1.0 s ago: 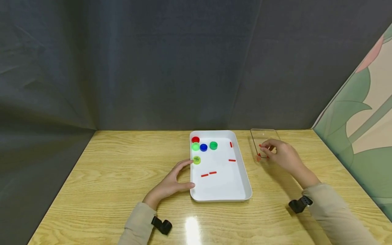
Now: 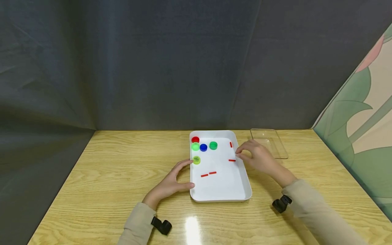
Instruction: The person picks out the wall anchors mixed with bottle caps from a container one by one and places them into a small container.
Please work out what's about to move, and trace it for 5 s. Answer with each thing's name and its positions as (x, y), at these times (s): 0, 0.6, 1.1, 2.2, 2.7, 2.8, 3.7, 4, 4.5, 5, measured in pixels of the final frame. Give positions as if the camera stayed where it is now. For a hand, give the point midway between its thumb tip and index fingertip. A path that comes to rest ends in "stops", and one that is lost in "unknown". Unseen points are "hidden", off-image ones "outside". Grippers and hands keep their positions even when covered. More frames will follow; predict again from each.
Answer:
right hand: (242, 156) (234, 158) (234, 162) (233, 160) (232, 157) (233, 157) (241, 156) (245, 155) (252, 154) (260, 153)

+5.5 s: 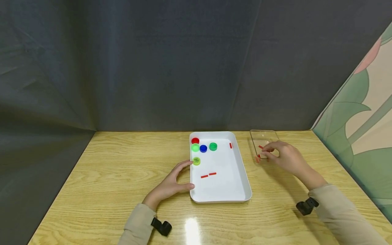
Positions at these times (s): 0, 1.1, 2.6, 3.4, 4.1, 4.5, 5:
right hand: (267, 154) (267, 153) (256, 157) (234, 167) (223, 170) (218, 172) (218, 174)

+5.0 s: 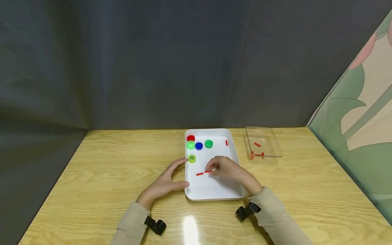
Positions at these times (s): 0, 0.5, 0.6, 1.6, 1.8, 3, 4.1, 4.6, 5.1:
red wall anchor: (208, 171) (209, 176) (209, 177) (208, 174) (208, 173) (225, 156) (248, 143) (254, 139) (255, 142)
right hand: (213, 172) (213, 178) (213, 178) (213, 175) (214, 175) (230, 157) (252, 145) (259, 141) (260, 143)

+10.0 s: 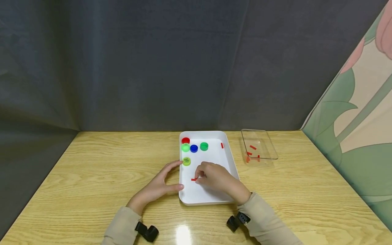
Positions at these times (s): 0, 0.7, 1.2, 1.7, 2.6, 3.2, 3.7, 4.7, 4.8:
red wall anchor: (194, 180) (195, 181) (196, 178) (202, 169) (219, 155) (229, 149) (237, 145) (250, 143) (250, 144)
right hand: (202, 181) (203, 180) (204, 179) (210, 171) (226, 157) (236, 151) (244, 147) (256, 146) (256, 146)

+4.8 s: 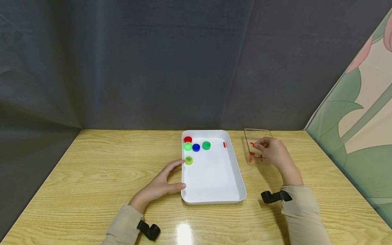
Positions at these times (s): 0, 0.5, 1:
red wall anchor: (253, 144) (252, 145) (252, 152)

